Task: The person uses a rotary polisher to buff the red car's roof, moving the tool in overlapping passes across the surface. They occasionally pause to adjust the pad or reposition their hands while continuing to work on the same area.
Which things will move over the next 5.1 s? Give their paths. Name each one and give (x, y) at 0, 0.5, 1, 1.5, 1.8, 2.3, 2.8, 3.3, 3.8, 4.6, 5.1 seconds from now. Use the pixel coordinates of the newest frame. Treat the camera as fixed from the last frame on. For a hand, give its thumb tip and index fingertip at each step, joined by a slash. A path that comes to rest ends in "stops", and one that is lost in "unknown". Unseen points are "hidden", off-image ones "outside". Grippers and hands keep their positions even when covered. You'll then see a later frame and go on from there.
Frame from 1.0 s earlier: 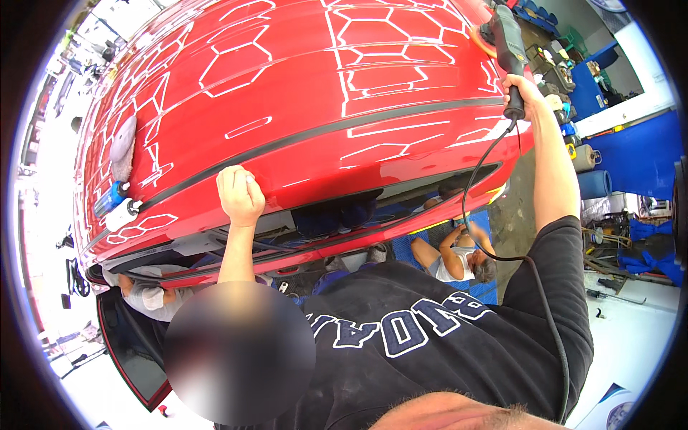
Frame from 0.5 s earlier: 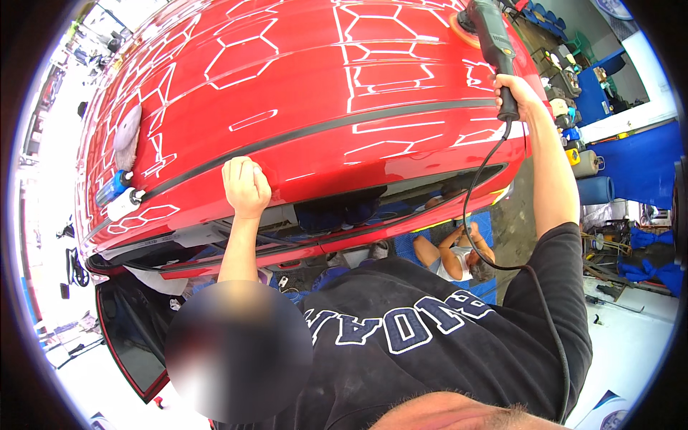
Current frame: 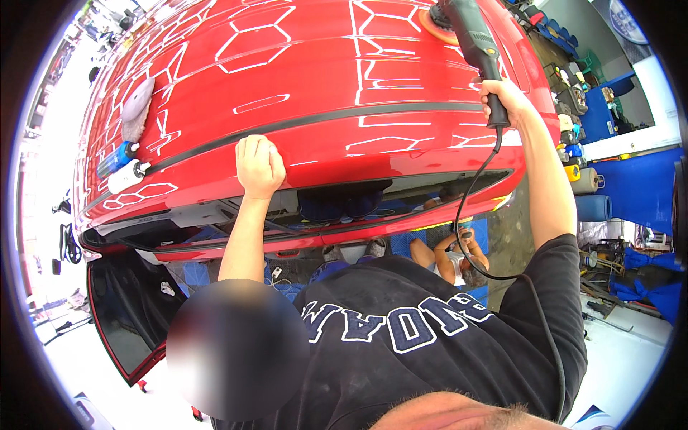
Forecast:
black rotary polisher with orange pad: (473, 39) (421, 31) (344, 32) (245, 40) (215, 48) (198, 43) (195, 54) (186, 60) (245, 16) outside outside
left hand: (273, 147)/(272, 147) (275, 146)/(274, 145) (278, 146)/(276, 145) (277, 148)/(275, 146) (276, 148)/(267, 134) (278, 149)/(265, 133) (278, 150)/(268, 139) (277, 148)/(267, 139) (279, 146)/(271, 137) (117, 149)/(112, 149) (131, 151)/(123, 143)
right hand: (481, 90)/(476, 82) (436, 88)/(432, 80) (364, 89)/(361, 79) (272, 99)/(281, 96) (246, 99)/(255, 96) (221, 76)/(228, 74) (231, 84)/(237, 80) (219, 90)/(225, 86) (268, 54)/(274, 52) (402, 48)/(400, 45) (387, 40)/(394, 42)

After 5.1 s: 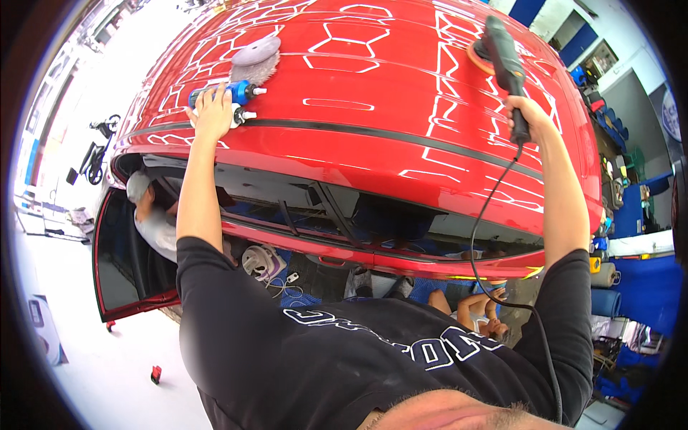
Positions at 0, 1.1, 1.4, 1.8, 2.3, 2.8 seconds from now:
black rotary polisher with orange pad: (505, 62) (363, 14) (398, 18) (451, 30) (507, 54) (558, 95)
left hand: (229, 94)/(220, 83) (341, 134)/(330, 110) (330, 134)/(324, 111) (325, 133)/(321, 111) (316, 134)/(314, 113) (311, 133)/(310, 113)
right hand: (505, 103)/(508, 106) (353, 45)/(361, 48) (393, 48)/(401, 53) (450, 59)/(451, 62) (504, 87)/(505, 90) (554, 122)/(555, 126)

